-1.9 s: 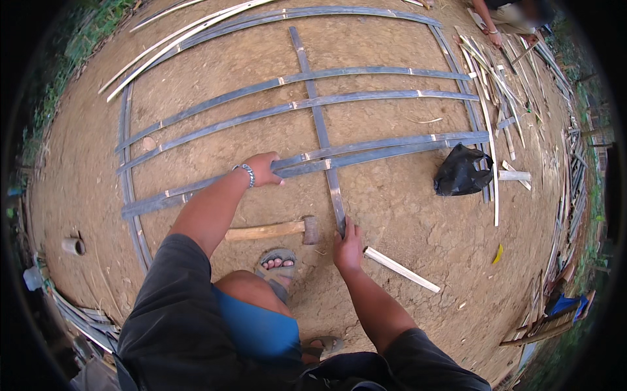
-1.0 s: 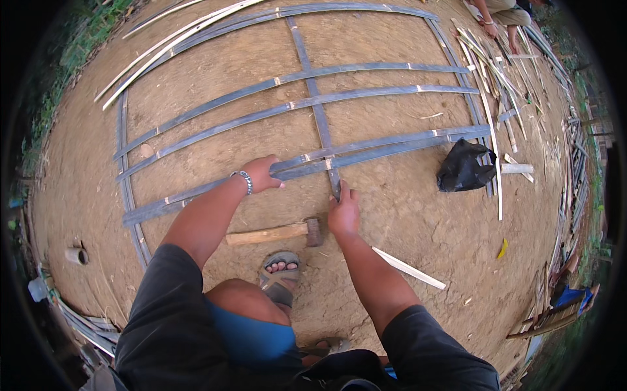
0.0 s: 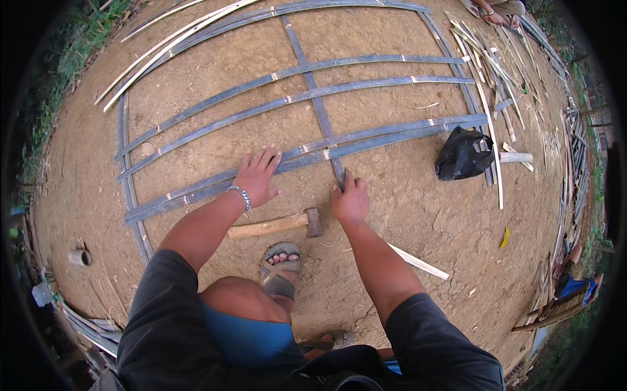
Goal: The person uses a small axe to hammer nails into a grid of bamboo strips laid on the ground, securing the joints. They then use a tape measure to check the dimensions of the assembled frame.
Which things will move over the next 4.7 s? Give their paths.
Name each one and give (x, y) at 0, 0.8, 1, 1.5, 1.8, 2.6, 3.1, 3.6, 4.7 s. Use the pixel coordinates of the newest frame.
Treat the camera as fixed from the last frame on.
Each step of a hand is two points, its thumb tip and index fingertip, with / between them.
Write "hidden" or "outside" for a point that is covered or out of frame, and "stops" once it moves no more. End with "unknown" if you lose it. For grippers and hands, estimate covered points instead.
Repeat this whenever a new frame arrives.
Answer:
narrow dark bamboo strip: (315, 93) (326, 127) stops
small axe with wooden handle: (278, 226) (278, 226) (285, 219) (286, 229) (351, 253) (445, 232) stops
wide dark bamboo strip with pale underside: (489, 115) (489, 115) (489, 115) (489, 115) (489, 115) (489, 115) (489, 115) (481, 130) (475, 120)
left hand: (278, 190)/(277, 153) (279, 237)/(280, 211) (264, 233)/(268, 213) (267, 241)/(268, 223) (318, 270)/(326, 251) (299, 205)/(305, 198) (332, 181)/(340, 171) (313, 231)/(305, 212) (315, 270)/(308, 259)
right hand: (336, 189)/(350, 171) (374, 281)/(389, 267) (380, 278)/(396, 268) (356, 279)/(370, 269) (330, 254)/(322, 248) (436, 251)/(454, 241) (484, 273)/(491, 266) (494, 200)/(500, 192) (489, 199)/(495, 190)

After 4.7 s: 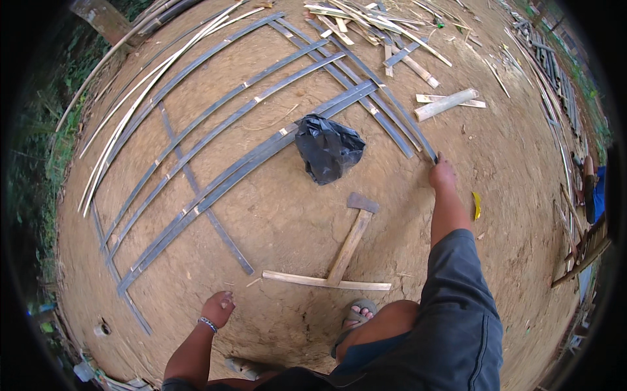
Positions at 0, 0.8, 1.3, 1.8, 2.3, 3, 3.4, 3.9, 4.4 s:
wide dark bamboo strip with pale underside: (385, 90) (360, 127) (252, 294) (287, 282) (264, 263) (222, 240) (208, 223) (192, 198) (216, 231)
left hand: (236, 304)/(231, 295) (298, 274)/(299, 255) (285, 302)/(292, 300) (243, 289)/(234, 281) (219, 273)/(188, 278) (210, 273)/(188, 281) (212, 274)/(189, 282) unknown
right hand: (438, 170)/(443, 155) (410, 288)/(413, 288) (391, 339)/(401, 328) (390, 346)/(400, 340) (355, 341)/(365, 335) (289, 323)/(299, 321) (263, 305)/(275, 303) (233, 276)/(241, 261) (264, 268)/(264, 258)

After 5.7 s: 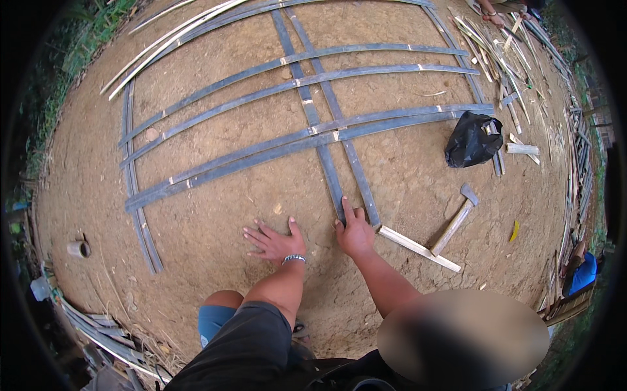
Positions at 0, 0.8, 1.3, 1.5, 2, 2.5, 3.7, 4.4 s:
right hand: (339, 223)/(347, 198) (362, 215)/(366, 193) (357, 216)/(362, 194) (356, 216)/(361, 194) (356, 217)/(366, 196) (339, 233)/(346, 211) (360, 222)/(369, 199) (357, 223)/(365, 200)

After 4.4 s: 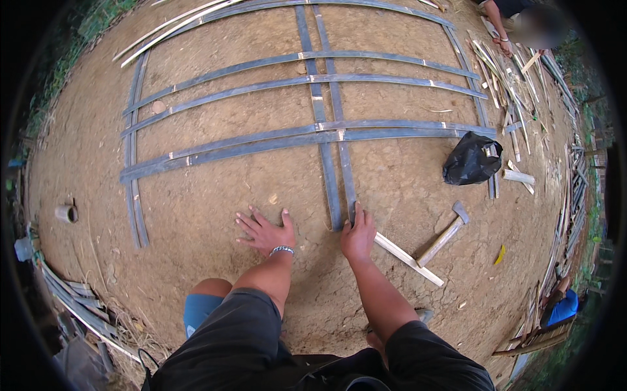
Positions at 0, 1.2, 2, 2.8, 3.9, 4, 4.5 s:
left hand: (284, 211)/(248, 208) outside unknown
right hand: (348, 225)/(360, 203) (424, 380)/(434, 375) outside (445, 390)/(443, 376) outside/(447, 371) outside/(452, 376) (409, 368)/(418, 330)

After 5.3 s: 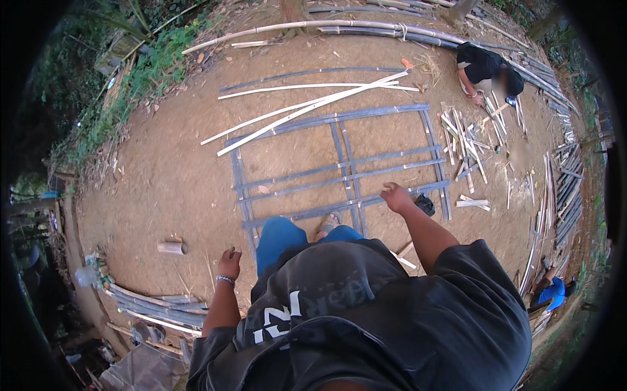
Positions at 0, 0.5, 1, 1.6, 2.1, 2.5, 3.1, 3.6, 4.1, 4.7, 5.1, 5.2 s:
left hand: (242, 250)/(236, 248) (260, 217)/(257, 214) (206, 125)/(206, 131) (230, 213)/(228, 212) (206, 174)/(211, 181) (217, 177)/(215, 176) (209, 113)/(209, 117) (228, 69)/(226, 73) (276, 21)/(276, 24) (273, 15)/(274, 17) (262, 11)/(262, 13) (264, 10)/(264, 12)
right hand: (381, 197)/(386, 188) (358, 168)/(357, 163) (356, 106)/(355, 103) (319, 69)/(323, 65) (315, 62)/(320, 64) (334, 76)/(343, 75) (340, 114)/(351, 118) (330, 94)/(338, 100) (316, 83)/(321, 95) (229, 88)/(230, 91) (176, 55)/(177, 55) (172, 55)/(174, 55)

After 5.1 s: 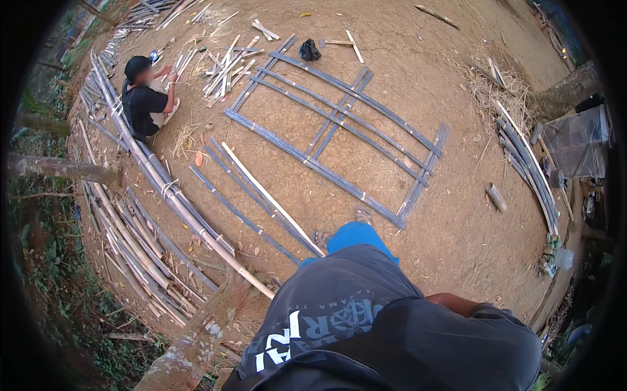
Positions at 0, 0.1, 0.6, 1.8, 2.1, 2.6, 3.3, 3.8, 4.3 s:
left hand: (277, 307)/(277, 308) (275, 306)/(275, 307) (264, 305)/(263, 306) (211, 200)/(213, 204) (215, 137)/(214, 140) (223, 118)/(225, 125) (204, 66)/(202, 72) (214, 43)/(213, 46) (209, 53)/(204, 53)
right hand: (417, 314)/(412, 317) (418, 320)/(413, 322) (428, 317)/(423, 317) (378, 221)/(377, 218) (360, 142)/(361, 143) (293, 29)/(297, 28) (238, 3)/(242, 4) (247, 18)/(249, 19) (285, 28)/(289, 28)

